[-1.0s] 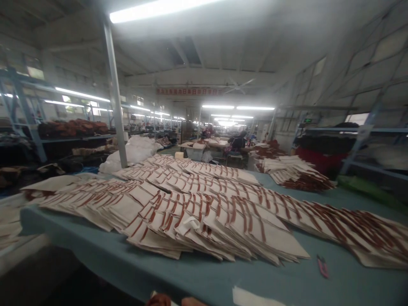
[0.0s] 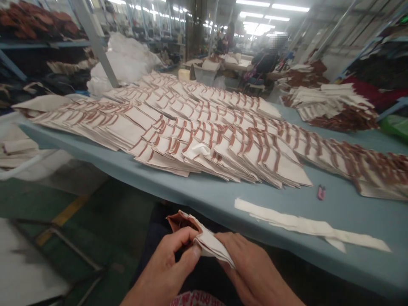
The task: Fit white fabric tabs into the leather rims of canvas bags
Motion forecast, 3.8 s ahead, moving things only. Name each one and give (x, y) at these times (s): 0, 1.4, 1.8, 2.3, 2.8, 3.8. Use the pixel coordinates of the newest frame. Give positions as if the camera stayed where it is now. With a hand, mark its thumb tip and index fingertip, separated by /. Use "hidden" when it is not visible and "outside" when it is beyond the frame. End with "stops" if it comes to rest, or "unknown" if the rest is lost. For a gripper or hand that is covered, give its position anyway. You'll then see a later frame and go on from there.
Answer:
canvas bag with brown leather rim: (201, 238) (198, 246) (192, 244) (194, 238) (200, 260) (193, 288)
left hand: (202, 243)/(207, 254) (209, 252)/(209, 268) (200, 239)/(201, 257) (206, 238)/(206, 255) (202, 237)/(203, 251) (195, 266)/(188, 290)
right hand: (223, 261)/(210, 249) (210, 246)/(213, 258) (204, 245)/(202, 249) (209, 243)/(207, 245) (219, 265)/(211, 261) (201, 261)/(206, 272)

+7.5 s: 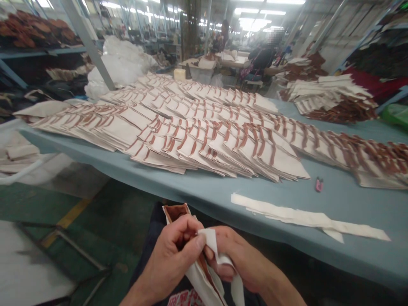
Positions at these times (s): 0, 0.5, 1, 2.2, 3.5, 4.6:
canvas bag with brown leather rim: (194, 259) (191, 260) (177, 256) (175, 254) (177, 242) (181, 255)
white fabric tab: (223, 259) (201, 232) (195, 255) (190, 263) (189, 254) (190, 275)
left hand: (207, 233)/(202, 244) (193, 223)/(191, 237) (186, 265)/(179, 281) (181, 232)/(185, 255) (188, 237)/(188, 249) (182, 242)/(186, 257)
right hand: (202, 234)/(211, 260) (200, 228)/(201, 240) (194, 237)/(196, 253) (186, 240)/(196, 250) (189, 231)/(198, 242) (187, 234)/(195, 244)

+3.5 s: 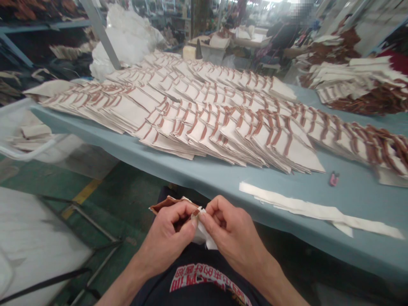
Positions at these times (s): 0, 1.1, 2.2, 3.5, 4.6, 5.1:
canvas bag with brown leather rim: (188, 221) (193, 233) (193, 227) (199, 231) (196, 235) (201, 231)
white fabric tab: (207, 232) (210, 249) (219, 272) (213, 277) (208, 291) (221, 287)
left hand: (199, 218)/(198, 229) (193, 222)/(197, 235) (190, 227)/(200, 241) (191, 228)/(208, 230) (195, 232)/(183, 250) (216, 245)/(189, 249)
right hand: (200, 213)/(208, 223) (200, 214)/(206, 224) (202, 228)/(215, 234) (209, 232)/(213, 238) (207, 243)/(208, 254) (210, 243)/(213, 252)

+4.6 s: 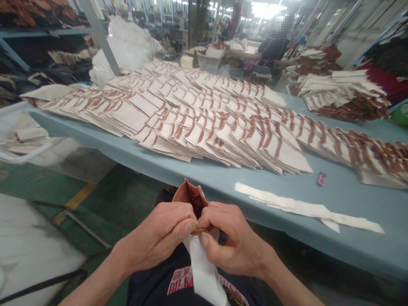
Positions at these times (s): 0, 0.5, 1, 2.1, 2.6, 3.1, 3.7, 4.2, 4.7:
canvas bag with brown leather rim: (194, 225) (199, 224) (203, 228) (202, 224) (198, 235) (199, 231) stops
white fabric tab: (206, 272) (217, 271) (212, 277) (204, 271) (211, 281) (210, 266) (207, 264) (205, 263) (208, 270)
left hand: (194, 221)/(183, 240) (213, 235)/(188, 240) (214, 251)/(187, 256) (211, 234)/(189, 245) (219, 258)/(185, 267) (191, 218)/(181, 243) (203, 221)/(185, 243) (202, 214)/(187, 244) (206, 234)/(187, 253)
right hand: (205, 232)/(206, 242) (207, 233)/(210, 241) (210, 233)/(219, 255) (214, 239)/(211, 254) (218, 258)/(222, 279) (218, 232)/(212, 246) (215, 232)/(211, 243) (212, 232)/(211, 245) (212, 234)/(211, 246)

